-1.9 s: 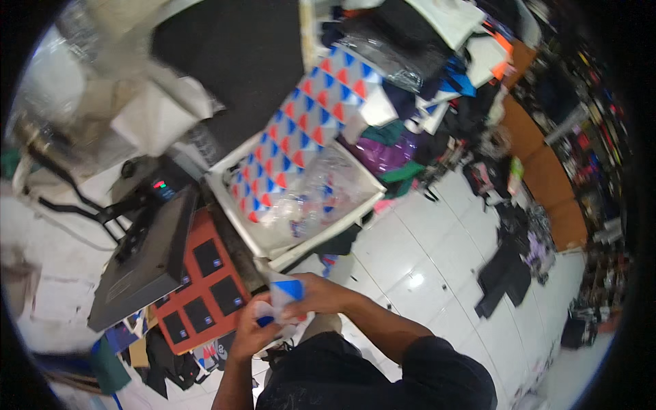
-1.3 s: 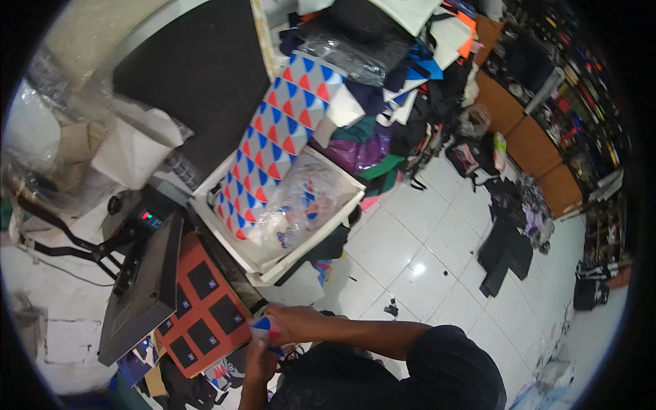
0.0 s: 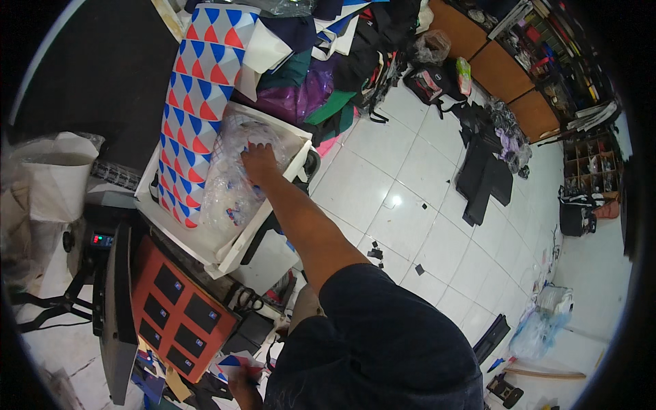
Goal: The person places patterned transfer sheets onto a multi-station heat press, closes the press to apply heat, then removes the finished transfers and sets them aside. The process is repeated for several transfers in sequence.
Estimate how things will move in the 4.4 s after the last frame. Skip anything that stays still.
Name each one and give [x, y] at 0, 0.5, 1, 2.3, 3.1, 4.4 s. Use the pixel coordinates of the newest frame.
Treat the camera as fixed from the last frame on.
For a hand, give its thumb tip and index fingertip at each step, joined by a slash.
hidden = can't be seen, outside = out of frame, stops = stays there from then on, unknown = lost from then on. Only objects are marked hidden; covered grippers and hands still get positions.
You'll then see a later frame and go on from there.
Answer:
stack of red and blue patterned transfer sheets: [238, 366] [236, 362] [246, 361] [229, 353] [215, 388] [217, 395]
red and blue patterned transfer sheet: hidden hidden hidden hidden [203, 360] [193, 339]
left hand: [247, 369]/[246, 366] [245, 365]/[246, 359] [251, 366]/[250, 359] [240, 354]/[240, 347] [217, 392]/[217, 386] [219, 400]/[220, 394]
right hand: [247, 163]/[246, 158] [247, 153]/[243, 147] [252, 131]/[252, 128] [225, 349]/[203, 325] [201, 361]/[203, 355] [183, 338]/[184, 331]

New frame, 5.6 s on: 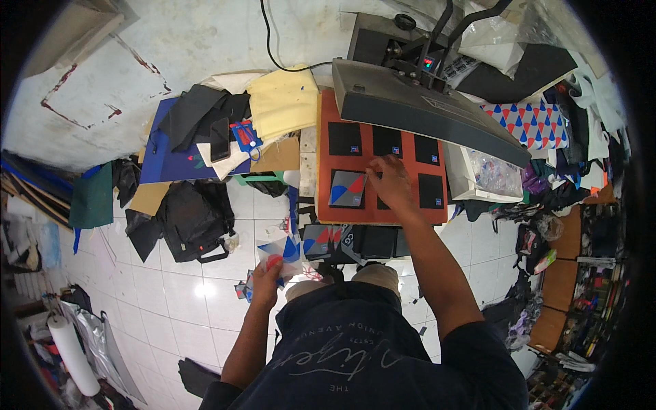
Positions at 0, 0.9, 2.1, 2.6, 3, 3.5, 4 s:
stack of red and blue patterned transfer sheets: [280, 255] [283, 256] [284, 257] [289, 255] [299, 253] [322, 252] [319, 253]
left hand: [279, 262]/[281, 258] [282, 262]/[284, 260] [282, 264]/[284, 259] [287, 261]/[288, 257] [296, 262]/[298, 256] [322, 260]/[322, 254] [318, 260]/[319, 255]
right hand: [370, 171]/[376, 165] [342, 221]/[352, 200] [355, 217]/[363, 199] [358, 234]/[364, 217] [340, 256]/[349, 236] [342, 256]/[347, 251] [368, 220]/[373, 210]

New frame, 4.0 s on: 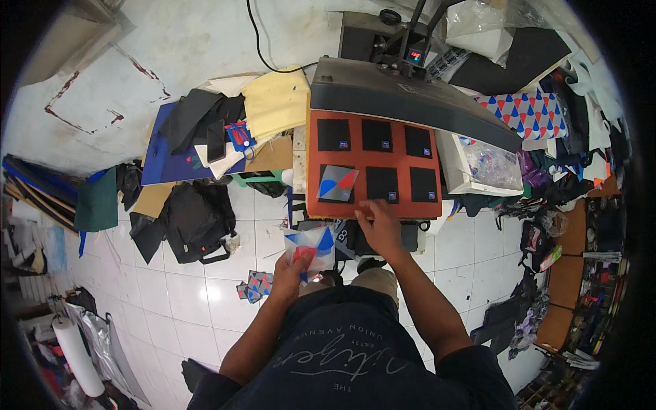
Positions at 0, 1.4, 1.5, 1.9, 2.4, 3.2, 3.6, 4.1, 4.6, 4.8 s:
stack of red and blue patterned transfer sheets: [310, 248] [337, 243] [348, 243] [365, 243] [357, 240] [328, 249] stops
red and blue patterned transfer sheet: hidden [377, 236] [392, 241] [390, 247] [385, 233] [379, 182] stops
left hand: [309, 255]/[310, 251] [342, 249]/[339, 243] [349, 249]/[346, 243] [377, 249]/[374, 244] [363, 244]/[359, 238] [332, 257]/[329, 251] stops
right hand: [358, 214]/[363, 205] [388, 226]/[385, 223] [394, 229]/[389, 224] [390, 247]/[386, 228] [401, 228]/[401, 223] [392, 172]/[393, 170] stops

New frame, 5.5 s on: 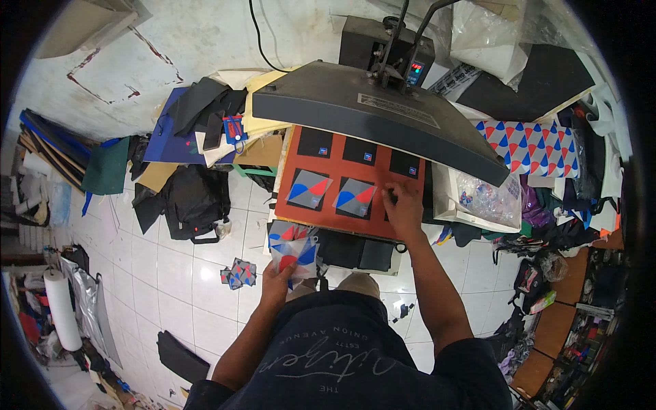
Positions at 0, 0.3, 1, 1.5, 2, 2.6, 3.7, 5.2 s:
stack of red and blue patterned transfer sheets: [293, 256] [294, 255] [299, 252] [316, 249] [330, 250] [338, 255] [337, 256] [325, 266]
left hand: [294, 264]/[295, 258] [296, 263]/[297, 257] [299, 259]/[299, 252] [316, 257]/[315, 249] [324, 253]/[328, 249] [330, 253]/[333, 247] [332, 256]/[333, 248] [318, 267]/[317, 261]
right hand: [385, 193]/[390, 185] [378, 202]/[383, 193] [364, 225]/[368, 219] [339, 255]/[347, 240] [352, 255]/[356, 247] [362, 261]/[361, 262] [380, 256]/[381, 254] [403, 189]/[404, 178]

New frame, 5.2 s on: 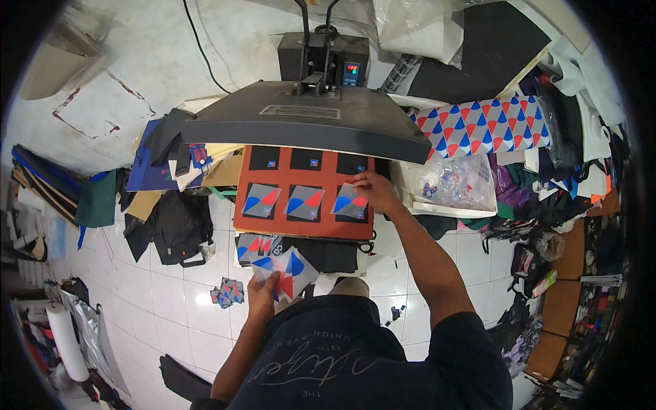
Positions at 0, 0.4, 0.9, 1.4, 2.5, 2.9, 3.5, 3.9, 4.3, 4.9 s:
stack of red and blue patterned transfer sheets: [284, 272] [285, 271] [287, 271] [287, 272] [288, 272] [292, 269] [297, 267] [293, 264] [284, 264] [285, 268]
red and blue patterned transfer sheet: hidden hidden hidden hidden hidden hidden hidden hidden [312, 264] [322, 276]
left hand: [277, 273]/[276, 267] [278, 271]/[279, 265] [280, 270]/[281, 265] [280, 272]/[281, 265] [281, 273]/[282, 267] [284, 269]/[284, 262] [291, 269]/[292, 261] [288, 268]/[287, 259] [289, 267]/[289, 259] [293, 271]/[293, 265]
right hand: [356, 189]/[357, 179] [364, 210]/[370, 195] [359, 220]/[368, 202] [359, 221]/[368, 202] [366, 217]/[376, 200] [352, 252]/[358, 238] [315, 269]/[319, 267] [320, 262]/[318, 257] [324, 265]/[320, 252] [319, 266]/[318, 254]

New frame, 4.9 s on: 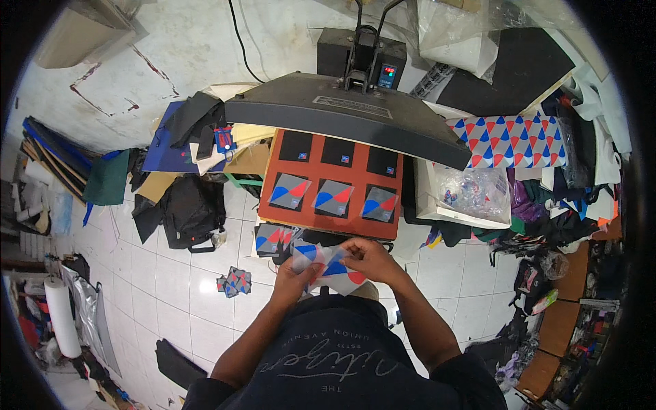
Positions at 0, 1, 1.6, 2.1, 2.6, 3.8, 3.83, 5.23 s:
stack of red and blue patterned transfer sheets: [310, 260] [289, 247] [272, 265] [272, 266] [273, 264] [273, 265] [274, 264] [292, 244]
red and blue patterned transfer sheet: [345, 272] [347, 198] [381, 169] [379, 168] [381, 169] [381, 170] [382, 171] [377, 160]
left hand: [318, 265]/[318, 259] [290, 251]/[287, 246] [271, 266]/[270, 261] [274, 269]/[273, 264] [274, 266]/[271, 261] [274, 267]/[272, 262] [275, 267]/[272, 262] [290, 245]/[289, 239]
right hand: [343, 261]/[343, 250] [375, 191]/[374, 190] [410, 148]/[414, 145] [403, 150]/[406, 146] [400, 154]/[403, 147] [400, 159]/[404, 149] [401, 158]/[406, 149] [320, 234]/[322, 230]

